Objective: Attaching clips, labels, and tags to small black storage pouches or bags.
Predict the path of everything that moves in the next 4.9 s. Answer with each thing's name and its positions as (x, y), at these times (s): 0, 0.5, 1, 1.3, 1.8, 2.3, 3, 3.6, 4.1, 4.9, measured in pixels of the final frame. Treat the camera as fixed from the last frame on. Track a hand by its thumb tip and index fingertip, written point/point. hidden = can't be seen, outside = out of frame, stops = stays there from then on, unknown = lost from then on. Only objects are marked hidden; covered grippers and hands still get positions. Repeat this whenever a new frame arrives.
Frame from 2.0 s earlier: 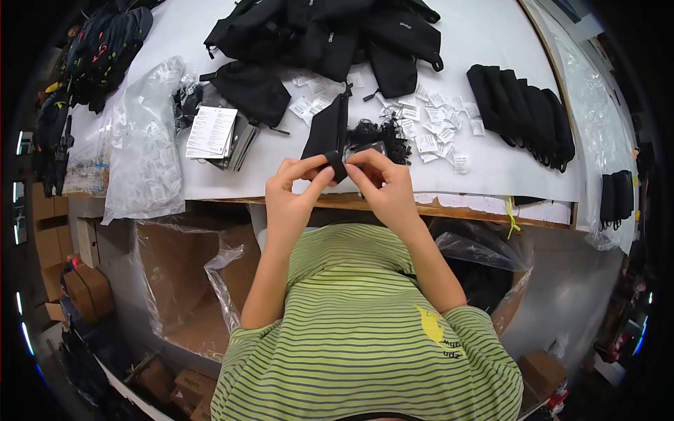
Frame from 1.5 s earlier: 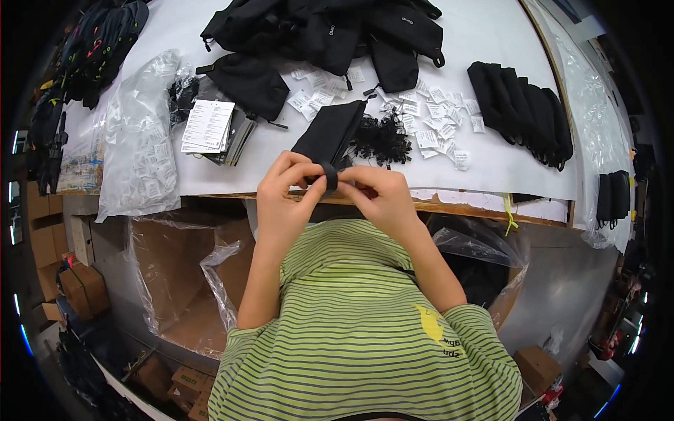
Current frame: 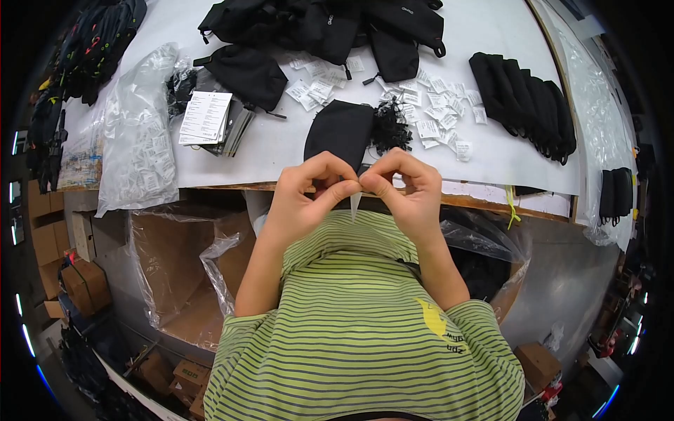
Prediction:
black zipper pouch: (339, 133) (339, 133) (341, 126) (356, 192) (343, 182) (337, 191) (333, 199) (338, 215) (320, 246) (340, 245)
black and white paper hang tag: (358, 192) (359, 189) (364, 209) hidden hidden hidden hidden hidden (380, 256) (409, 155)
left hand: (355, 182)/(345, 179) (361, 196)/(354, 187) (357, 181)/(366, 168) (325, 180)/(339, 157) (312, 197)/(324, 182) (314, 198)/(326, 179) (307, 203)/(320, 185) (301, 219)/(312, 209) (297, 258)/(292, 248) (325, 273)/(315, 257)
right hand: (362, 178)/(367, 177) (365, 186)/(368, 187) (352, 162)/(362, 165) (353, 185)/(375, 180) (356, 168)/(375, 169) (346, 190)/(365, 186) (341, 196)/(360, 193) (341, 194)/(350, 202) (377, 265)/(375, 250) (420, 146)/(409, 162)

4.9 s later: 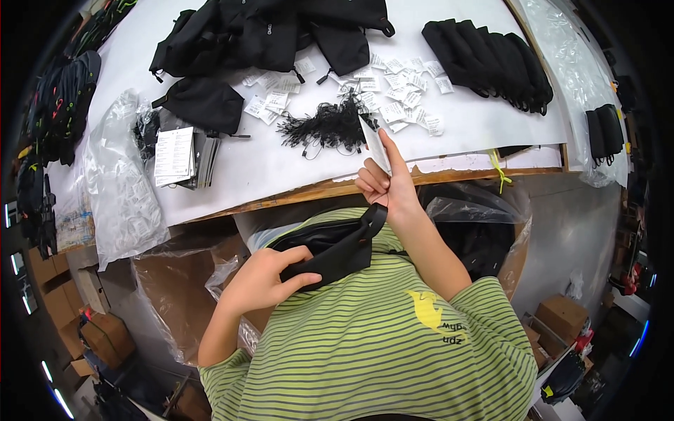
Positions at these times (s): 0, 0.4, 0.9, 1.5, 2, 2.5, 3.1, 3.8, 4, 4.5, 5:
black zipper pouch: (324, 250) (327, 212) (331, 218) (336, 184) (282, 153) (338, 194) (284, 163) (286, 173) (270, 166) (286, 173) (289, 183)
black and white paper hang tag: (375, 145) (349, 154) hidden hidden hidden hidden hidden hidden hidden hidden hidden
small white desiccant packet: hidden hidden (308, 159) (338, 166) hidden hidden hidden hidden hidden hidden hidden
left hand: (317, 281)/(305, 267) (312, 236)/(306, 224) (316, 173)/(311, 163) (314, 151)/(308, 137) (284, 157)/(274, 136) (338, 182)/(341, 171) (271, 140)/(280, 134) (273, 146)/(282, 138) (260, 144)/(270, 135) (278, 152)/(290, 141) (276, 152)/(283, 137)
right hand: (384, 133)/(376, 152) (354, 157)/(369, 172) (354, 237)/(361, 223) (364, 195)/(370, 183) (358, 165)/(351, 163) (374, 123)/(372, 113) (333, 224)/(339, 219) (327, 224)/(331, 215) (319, 223)/(319, 217) (319, 204)/(324, 194) (310, 202)/(316, 191)

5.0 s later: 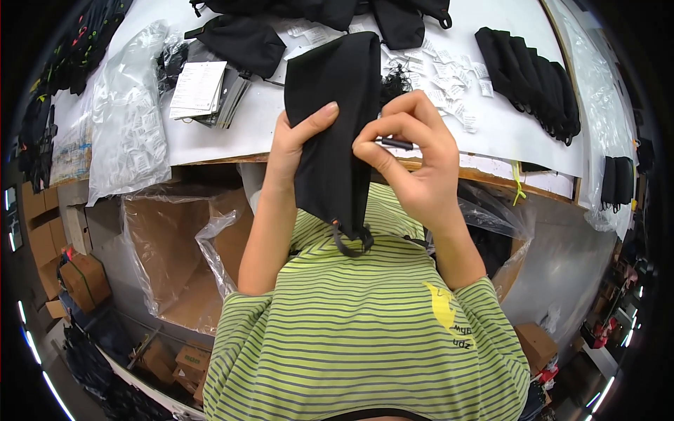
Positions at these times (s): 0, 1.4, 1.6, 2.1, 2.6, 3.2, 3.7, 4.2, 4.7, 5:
black zipper pouch: (333, 135) (361, 134) (390, 155) (539, 44) (503, 44) (534, 56) (529, 55) (522, 52) stops
black and white paper hang tag: (198, 89) (198, 89) (198, 89) (198, 89) (198, 89) (198, 83) (189, 81) (246, 92) (271, 111) (279, 114)
left hand: (325, 100)/(332, 88) (314, 158)/(310, 114) (323, 183)/(332, 147) (185, 114)/(160, 112) (177, 101)/(157, 103) (192, 92)/(168, 87) (177, 93)/(169, 95) (252, 109)/(231, 95) (289, 125)/(262, 106) (301, 128)/(278, 106)
right hand: (355, 158)/(366, 147) (423, 163)/(412, 125) (433, 175)/(415, 151) (525, 78)/(529, 62) (504, 73)/(509, 64) (543, 72)/(539, 74) (542, 74)/(544, 75) (409, 67)/(417, 69) (398, 69)/(406, 71) (408, 63)/(413, 64)

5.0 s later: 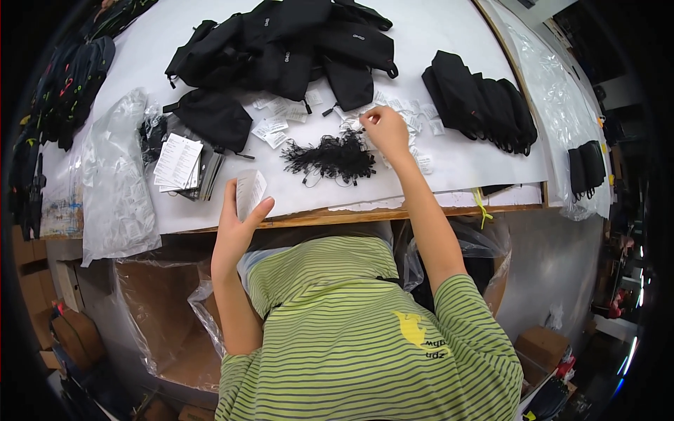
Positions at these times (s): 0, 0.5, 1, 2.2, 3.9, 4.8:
black zipper pouch: hidden hidden hidden hidden (220, 60) (253, 132)
black and white paper hang tag: (251, 194) (273, 181) (293, 183) (307, 211) (375, 161) hidden
black tag string: (363, 128) (384, 73) (317, 170) (319, 187) (386, 142) (298, 169)
left hand: (271, 199)/(250, 179) (290, 181)/(282, 167) (304, 176)/(295, 174) (314, 185)/(312, 186) (232, 50)/(222, 57) (292, 169)/(294, 164)
right hand: (362, 118)/(367, 118) (380, 67)/(383, 67) (323, 167)/(326, 163) (325, 189)/(329, 184) (393, 141)/(390, 140) (306, 177)/(305, 169)

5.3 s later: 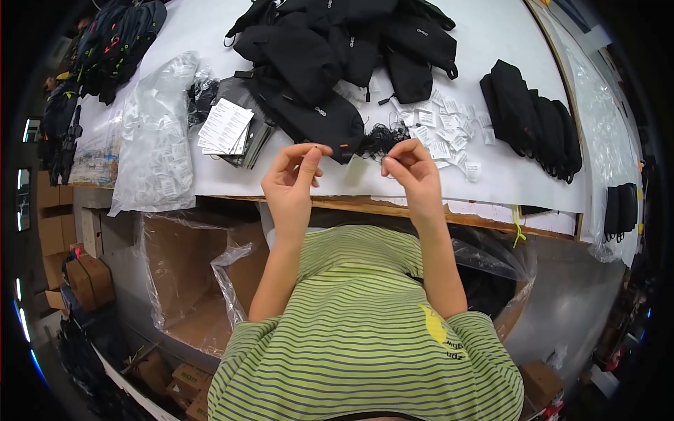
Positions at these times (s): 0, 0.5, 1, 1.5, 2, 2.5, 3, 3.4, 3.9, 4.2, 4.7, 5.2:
black zipper pouch: (316, 114) (316, 114) (316, 114) (316, 114) (308, 116) (322, 112) (337, 167) (332, 145) (332, 140) (326, 146) (327, 207) (354, 232)
black and white paper hang tag: hidden (368, 165) (364, 173) (364, 178) (371, 191) (378, 206) (385, 221) (373, 216) (343, 219) (356, 184) (469, 143) (436, 148)
black tag string: (356, 156) (363, 170) (363, 171) (368, 178) hidden hidden hidden hidden hidden hidden hidden hidden
left hand: (319, 150)/(323, 152) (360, 172)/(357, 182) (360, 172)/(357, 181) (363, 177)/(355, 181) (364, 203)/(358, 203) (311, 153)/(305, 126) (313, 172)/(321, 163) (300, 166)/(292, 157) (303, 175)/(288, 171) (314, 174)/(291, 173) (305, 221)/(294, 205) (331, 247)/(321, 229)
right hand: (384, 160)/(389, 155) (374, 165)/(371, 170) (369, 166)/(368, 174) (369, 172)/(374, 181) (322, 151)/(332, 131) (363, 120)/(362, 111) (373, 165)/(367, 155) (367, 194)/(379, 147) (361, 187)/(382, 158) (346, 200)/(365, 170) (490, 155)/(461, 139) (443, 146)/(436, 162)

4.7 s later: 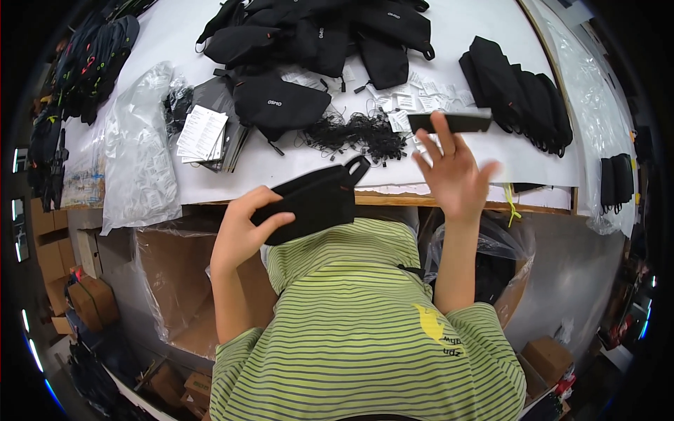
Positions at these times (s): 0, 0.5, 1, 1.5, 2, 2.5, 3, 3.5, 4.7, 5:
black zipper pouch: (307, 204) (337, 226) (365, 223) (383, 217) (403, 170) (366, 151) (314, 145) (358, 184) (297, 164) (287, 155)
black and white paper hang tag: (450, 122) (417, 131) hidden hidden hidden hidden hidden hidden hidden hidden
small white desiccant packet: hidden hidden hidden (403, 115) (393, 139) hidden hidden hidden hidden hidden
left hand: (289, 220)/(276, 205) (317, 243)/(306, 226) (353, 241)/(352, 228) (405, 124)/(405, 113) (388, 143)/(386, 120) (365, 180)/(344, 144) (301, 134)/(310, 125) (351, 161)/(356, 156) (279, 129)/(288, 120) (264, 128)/(273, 118)
right hand: (472, 133)/(441, 119) (424, 128)/(418, 146) (372, 235)/(388, 227) (403, 244)/(415, 232) (420, 190)/(429, 181) (394, 180)/(399, 170) (369, 175)/(373, 168) (404, 127)/(389, 115) (344, 221)/(349, 211) (350, 211)/(354, 180)

